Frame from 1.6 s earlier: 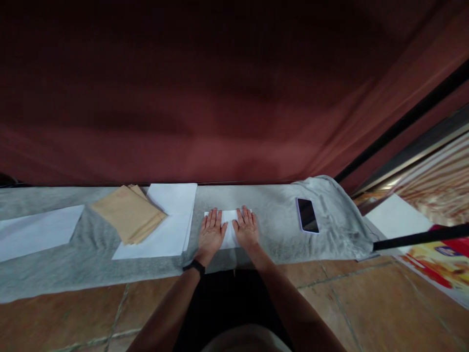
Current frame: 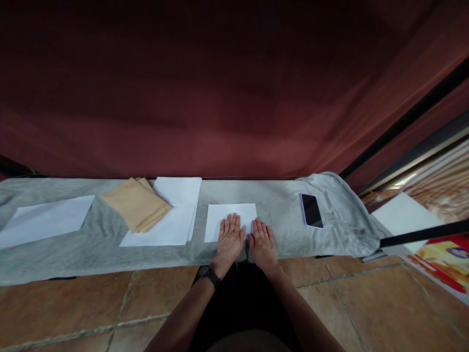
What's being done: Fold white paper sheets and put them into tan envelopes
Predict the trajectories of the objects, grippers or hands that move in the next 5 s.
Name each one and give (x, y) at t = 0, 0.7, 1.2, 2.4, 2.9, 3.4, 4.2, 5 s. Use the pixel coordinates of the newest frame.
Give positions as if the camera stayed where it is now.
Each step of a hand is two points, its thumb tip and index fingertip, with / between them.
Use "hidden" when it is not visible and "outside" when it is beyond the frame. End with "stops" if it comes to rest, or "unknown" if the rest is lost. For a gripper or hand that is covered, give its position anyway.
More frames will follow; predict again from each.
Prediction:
left hand: (242, 231)/(239, 218) (225, 219)/(219, 207) (225, 229)/(223, 215) (237, 263)/(236, 241) (234, 238)/(236, 223) (235, 218)/(233, 205) (225, 230)/(216, 216) (219, 234)/(213, 218)
right hand: (253, 237)/(255, 223) (237, 216)/(239, 205) (247, 217)/(252, 205) (240, 251)/(236, 237) (239, 250)/(235, 237) (239, 250)/(234, 238) (243, 224)/(244, 213) (257, 217)/(255, 224)

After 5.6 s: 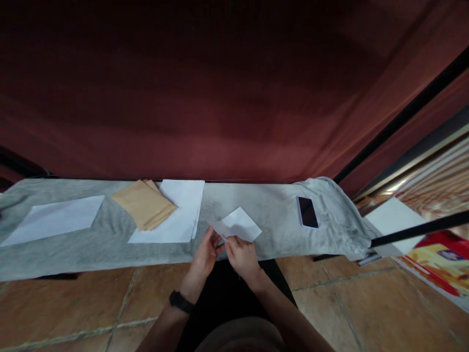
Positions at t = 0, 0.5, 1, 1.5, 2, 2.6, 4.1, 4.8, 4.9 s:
folded white paper sheet: (237, 228) (231, 230) (228, 228) (229, 227) (230, 226) (229, 209) (231, 221) stops
left hand: (213, 228)/(217, 227) (218, 232)/(218, 226) (214, 225)/(213, 220) (214, 232)/(208, 228) (213, 231)/(210, 233) (217, 225)/(221, 224) (236, 239)/(236, 227) stops
right hand: (228, 244)/(226, 245) (235, 233)/(232, 224) (235, 225)/(236, 214) (233, 229)/(233, 217) (223, 251)/(226, 232) (247, 217)/(238, 214) (228, 219)/(227, 211) (241, 206)/(239, 204) (243, 207)/(240, 204)

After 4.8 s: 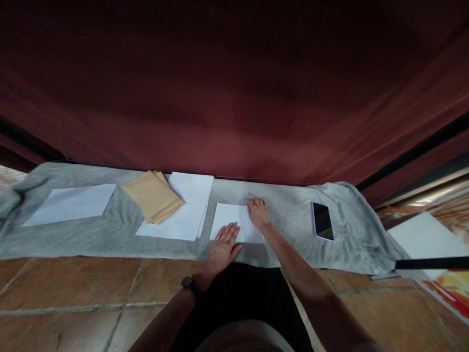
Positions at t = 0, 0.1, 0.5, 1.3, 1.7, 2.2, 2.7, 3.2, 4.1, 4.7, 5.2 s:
folded white paper sheet: (238, 223) (238, 223) (238, 222) (239, 222) (239, 222) (239, 222) (238, 222) (238, 222) (240, 222) (257, 212) (236, 235)
left hand: (241, 246)/(240, 229) (241, 245)/(240, 229) (236, 228)/(238, 214) (235, 234)/(232, 219) (234, 243)/(234, 228) (233, 241)/(233, 231) (232, 220)/(231, 206) (237, 221)/(232, 208) (233, 226)/(227, 213) (229, 227)/(226, 217) (221, 227)/(224, 226)
right hand: (250, 206)/(248, 204) (252, 208)/(249, 204) (242, 227)/(241, 216) (243, 239)/(244, 226) (251, 245)/(250, 231) (262, 245)/(253, 237) (242, 219)/(243, 209) unknown

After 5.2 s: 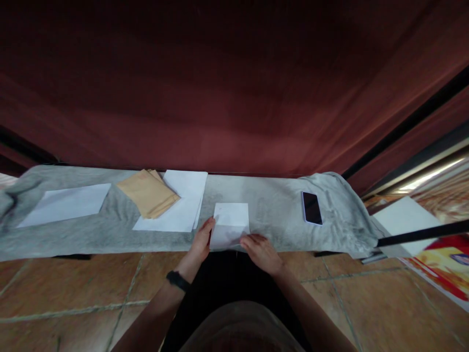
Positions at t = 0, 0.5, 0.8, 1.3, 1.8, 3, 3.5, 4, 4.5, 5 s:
folded white paper sheet: (230, 225) (235, 224) (234, 226) (235, 224) (235, 214) (232, 213) (232, 213) (233, 214) (235, 205) (239, 214)
left hand: (215, 218)/(219, 218) (221, 222)/(221, 216) (229, 221)/(234, 213) (222, 224)/(229, 222) (219, 222)/(217, 215) (230, 222)/(231, 210) (228, 226)/(222, 213) (220, 227)/(229, 221) (223, 220)/(220, 215) (220, 219)/(221, 202)
right hand: (243, 244)/(241, 249) (254, 243)/(242, 232) (251, 243)/(241, 234) (255, 240)/(243, 230) (249, 223)/(248, 219) (234, 221)/(233, 211) (243, 217)/(246, 205) (235, 229)/(236, 218) (240, 214)/(237, 214) (253, 218)/(255, 217)

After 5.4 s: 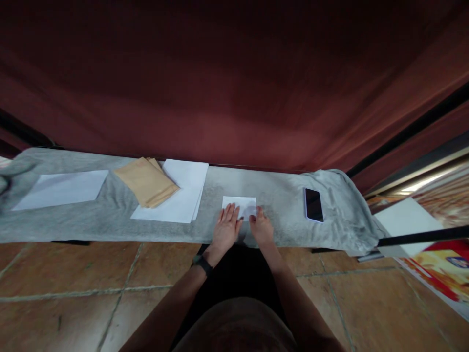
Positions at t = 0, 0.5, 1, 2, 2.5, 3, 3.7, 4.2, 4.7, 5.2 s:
left hand: (237, 220)/(237, 207) (233, 227)/(235, 212) (239, 221)/(238, 208) (231, 220)/(230, 207) (225, 219)/(231, 214) (226, 204)/(226, 205) (227, 213)/(230, 203) (241, 214)/(237, 201) (238, 216)/(232, 202) (237, 232)/(238, 217)
right hand: (255, 217)/(257, 209) (235, 222)/(235, 210) (245, 220)/(247, 207) (247, 211)/(251, 199) (247, 220)/(245, 208) (258, 202)/(255, 204) (239, 215)/(241, 204) (244, 215)/(244, 203) (250, 214)/(254, 202) (239, 215)/(239, 204)

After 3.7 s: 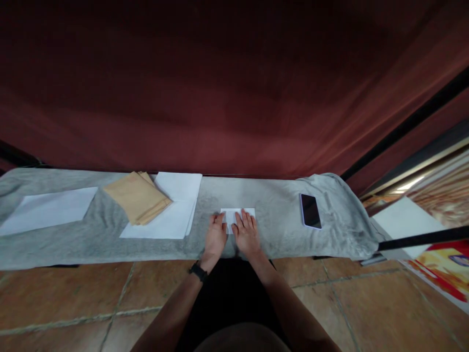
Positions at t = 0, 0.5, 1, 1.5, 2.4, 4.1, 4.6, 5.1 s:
tan envelope: (134, 198) (134, 198) (134, 198) (134, 198) (134, 198) (153, 212) (199, 230) (208, 234)
left hand: (222, 225)/(225, 214) (237, 225)/(232, 211) (234, 228)/(228, 213) (233, 245)/(234, 228) (229, 256)/(225, 234) (160, 228)/(147, 238) (201, 243)/(194, 252) (225, 262)/(221, 248)
right hand: (234, 226)/(236, 214) (240, 226)/(240, 213) (247, 225)/(250, 212) (234, 226)/(234, 215) (234, 226)/(235, 213) (231, 224)/(232, 216) (222, 238)/(220, 237) (238, 238)/(233, 230)

